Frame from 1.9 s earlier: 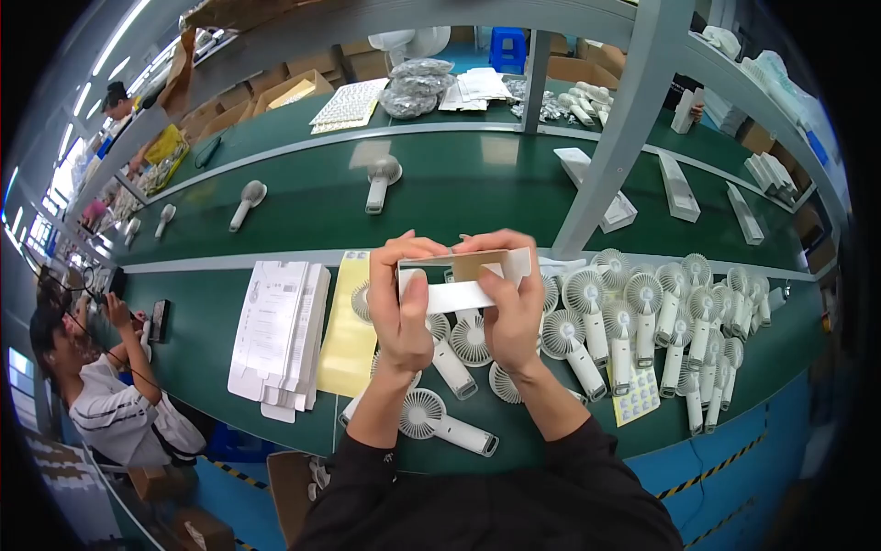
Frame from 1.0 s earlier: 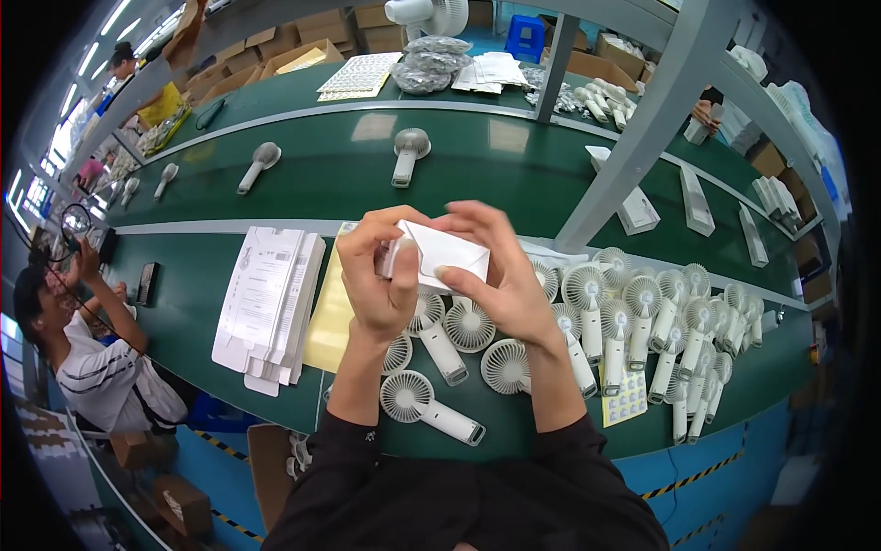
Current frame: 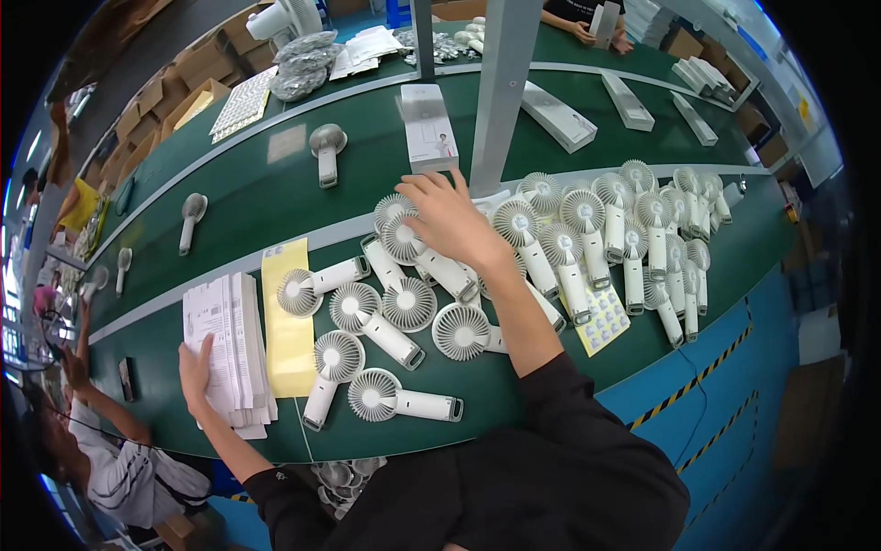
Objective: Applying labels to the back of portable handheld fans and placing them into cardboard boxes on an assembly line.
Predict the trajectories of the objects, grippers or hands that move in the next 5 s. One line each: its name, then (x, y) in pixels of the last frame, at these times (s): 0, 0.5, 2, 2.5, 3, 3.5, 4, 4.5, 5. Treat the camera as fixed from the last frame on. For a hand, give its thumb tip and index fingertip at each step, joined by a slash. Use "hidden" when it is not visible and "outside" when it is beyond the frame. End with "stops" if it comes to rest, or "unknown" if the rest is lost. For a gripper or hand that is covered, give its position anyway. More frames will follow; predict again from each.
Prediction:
white cardboard fan box: (215, 344) (306, 233) (326, 225) (305, 275) (293, 275) (312, 277) (346, 148) stops
white handheld fan: (328, 152) (328, 152) (328, 152) (328, 152) (328, 152) (328, 152) (328, 152) (441, 118) (341, 187)
left hand: (208, 337)/(186, 341) (275, 251)/(255, 254) (355, 281)/(291, 218) (281, 270)/(272, 245) (266, 276)/(259, 262) (278, 273)/(263, 259) (215, 251)/(196, 241) (183, 266)/(182, 256) (178, 276)/(178, 267)
right hand: (409, 218)/(402, 187) (331, 272)/(322, 237) (354, 296)/(363, 182) (356, 267)/(371, 202) (337, 291)/(327, 255) (343, 289)/(324, 240) (402, 171)/(395, 147) (449, 137)/(469, 124) (380, 212)/(391, 178)

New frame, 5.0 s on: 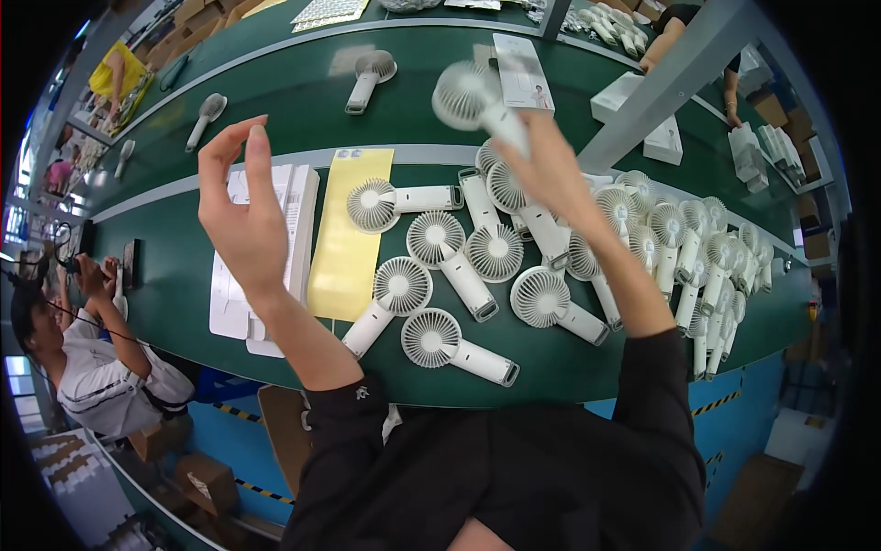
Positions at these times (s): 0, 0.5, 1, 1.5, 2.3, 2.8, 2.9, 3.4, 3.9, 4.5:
white cardboard fan box: (248, 269) (264, 242) (208, 221) (177, 180) (282, 128) (551, 133) (552, 136) (505, 223) (571, 223) (530, 172)
white handheld fan: (482, 105) (473, 214) stops
white handheld fan: (369, 79) (369, 79) (369, 79) (383, 84) (421, 255) (447, 282) stops
left hand: (257, 136)/(257, 127) (254, 222)/(211, 210) (187, 204)/(174, 218) (143, 202)/(138, 207) (237, 126)/(207, 132) (488, 156)/(435, 81) (508, 172)/(456, 68) (466, 237)/(449, 131) (515, 366)/(544, 298) (504, 217)/(479, 122)
right hand: (501, 146)/(520, 117) (478, 253)/(511, 242) (408, 96)/(431, 103) (419, 104)/(441, 85) (435, 292)/(460, 257) (525, 223)/(510, 172) (539, 200)/(525, 158) (519, 261)/(507, 187) (523, 295)/(559, 134) (582, 222)/(561, 102)

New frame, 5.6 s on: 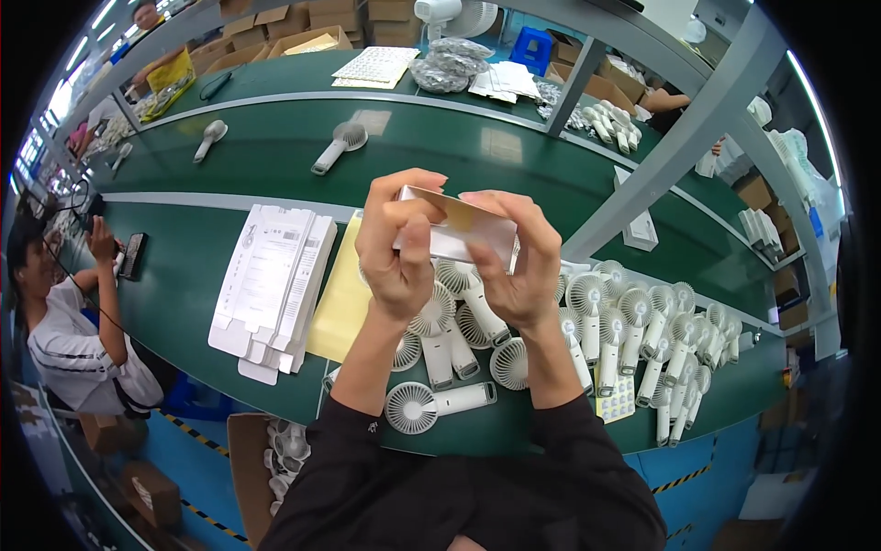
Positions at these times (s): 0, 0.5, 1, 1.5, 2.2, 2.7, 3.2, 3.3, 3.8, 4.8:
white cardboard fan box: (458, 231) (456, 239) (441, 175) (593, 180) stops
white cardboard fan box: (268, 282) (268, 282) (268, 282) (263, 276) (454, 183) (432, 275) (458, 224) (532, 244) stops
left hand: (419, 216)/(424, 198) (414, 217)/(399, 189) (373, 221)/(349, 184) (247, 260)/(222, 257) (423, 201)/(378, 150) (381, 299)/(362, 253) (422, 289)/(382, 226) (473, 283)/(448, 215) (445, 249)/(457, 223) (471, 267)/(440, 238)
right hand: (474, 241)/(476, 229) (463, 244)/(460, 211) (470, 232)/(478, 173) (496, 218)/(499, 203) (453, 239)/(448, 197) (451, 307)/(437, 239) (454, 335)/(492, 212) (495, 313)/(509, 208) (518, 280)/(549, 225) (474, 277)/(476, 240)

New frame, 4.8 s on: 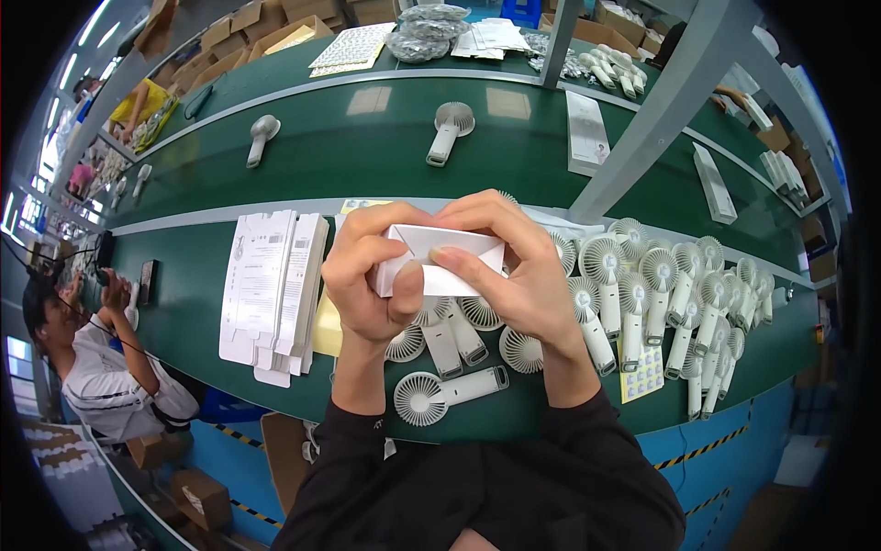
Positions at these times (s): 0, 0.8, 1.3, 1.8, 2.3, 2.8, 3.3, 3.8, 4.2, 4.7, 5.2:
white cardboard fan box: (440, 260) (522, 137) (543, 135) stops
white cardboard fan box: (268, 289) (270, 287) (268, 280) (212, 257) (237, 230) (248, 224) (265, 227) (410, 218) (415, 207) (314, 276) (415, 222)
white handheld fan: (449, 131) (449, 131) (448, 132) (406, 133) (470, 269) (510, 244) (565, 263) (549, 271) (549, 271) (549, 271) hidden
left hand: (420, 269)/(386, 238) (266, 262)/(233, 256) (241, 257)/(213, 252) (180, 239)/(168, 245) (194, 213)/(187, 217) (215, 200)/(205, 204) (230, 197)/(220, 201) (369, 203)/(343, 200) (387, 212)/(325, 168) (288, 275)/(225, 245) (377, 326)/(331, 258)
right hand: (445, 269)/(442, 227) (532, 176)/(530, 152) (469, 142)/(494, 143) (510, 161)/(534, 152) (493, 277)/(513, 265) (522, 267)/(538, 260) (564, 279)/(589, 271) (501, 268)/(513, 227) (414, 260)/(407, 218) (361, 307)/(318, 256) (396, 299)/(409, 173)

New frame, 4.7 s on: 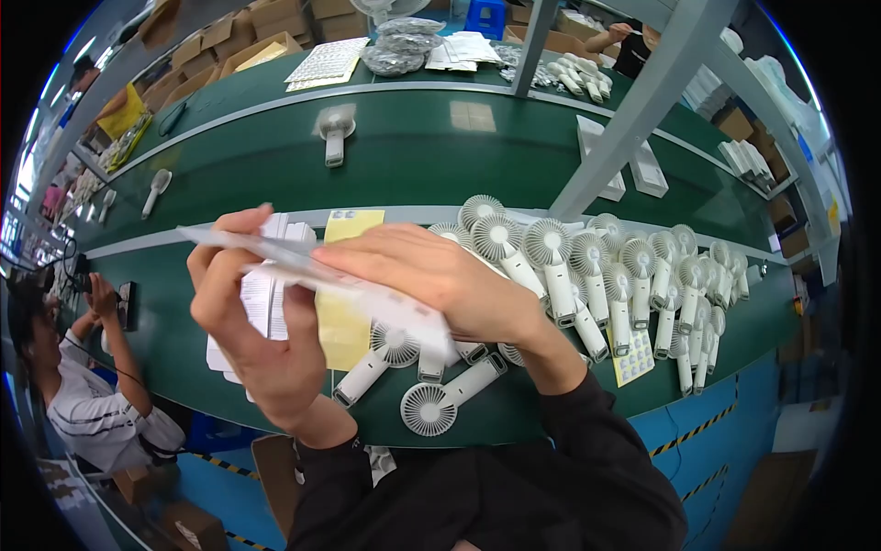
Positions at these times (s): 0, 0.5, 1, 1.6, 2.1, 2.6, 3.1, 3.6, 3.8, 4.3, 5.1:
white cardboard fan box: (324, 278) (420, 221) (454, 213) (435, 216) (435, 240) (420, 244) (515, 127) stops
white cardboard fan box: (262, 300) (262, 300) (262, 300) (262, 300) (262, 300) (262, 300) (255, 298) (245, 186) (419, 158) (412, 190) (449, 199)
left hand: (301, 275)/(241, 238) (396, 323)/(359, 248) (460, 258)/(418, 178) (395, 215)/(359, 159) (411, 225)/(386, 202) (383, 254)/(361, 212) (234, 290)/(209, 288) (236, 228)/(221, 225) (386, 204)/(349, 170) (407, 216)/(381, 151) (442, 232)/(381, 172)
right hand: (375, 307)/(333, 254) (409, 296)/(418, 171) (522, 211)/(496, 167) (482, 258)/(468, 194) (462, 231)/(458, 198) (455, 272)/(441, 207) (496, 187)/(496, 165) (394, 212)/(389, 182) (440, 209)/(421, 184) (468, 235)/(445, 189) (513, 204)/(507, 155)

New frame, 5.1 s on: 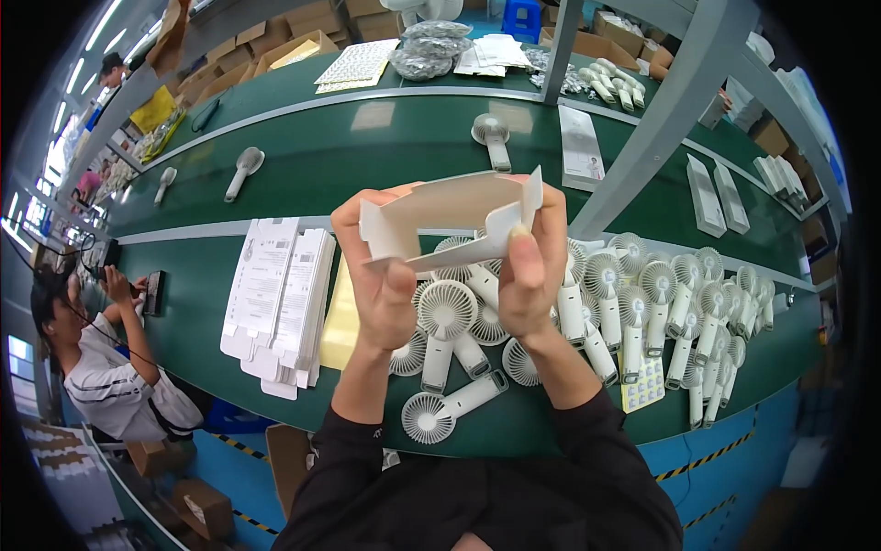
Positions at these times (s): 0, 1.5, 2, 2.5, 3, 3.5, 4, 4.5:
white cardboard fan box: (452, 220) (431, 130) (542, 149) stops
white cardboard fan box: (273, 296) (273, 296) (278, 293) (267, 289) (261, 281) (439, 229) (438, 221) (456, 237)
white handheld fan: (493, 139) (493, 139) (550, 143) (507, 186) (528, 414) stops
left hand: (430, 260)/(378, 197) (308, 211)/(280, 191) (261, 286)/(230, 273) (253, 270)/(233, 272) (237, 254)/(217, 254) (363, 238)/(348, 234) (400, 227)/(363, 170) (439, 316)/(401, 233)
right hand: (506, 234)/(508, 179) (458, 179)/(452, 129) (546, 168)/(564, 158) (536, 223)/(548, 192) (550, 433)/(558, 407) (505, 315)/(509, 254) (451, 282)/(441, 232) (456, 296)/(479, 172)

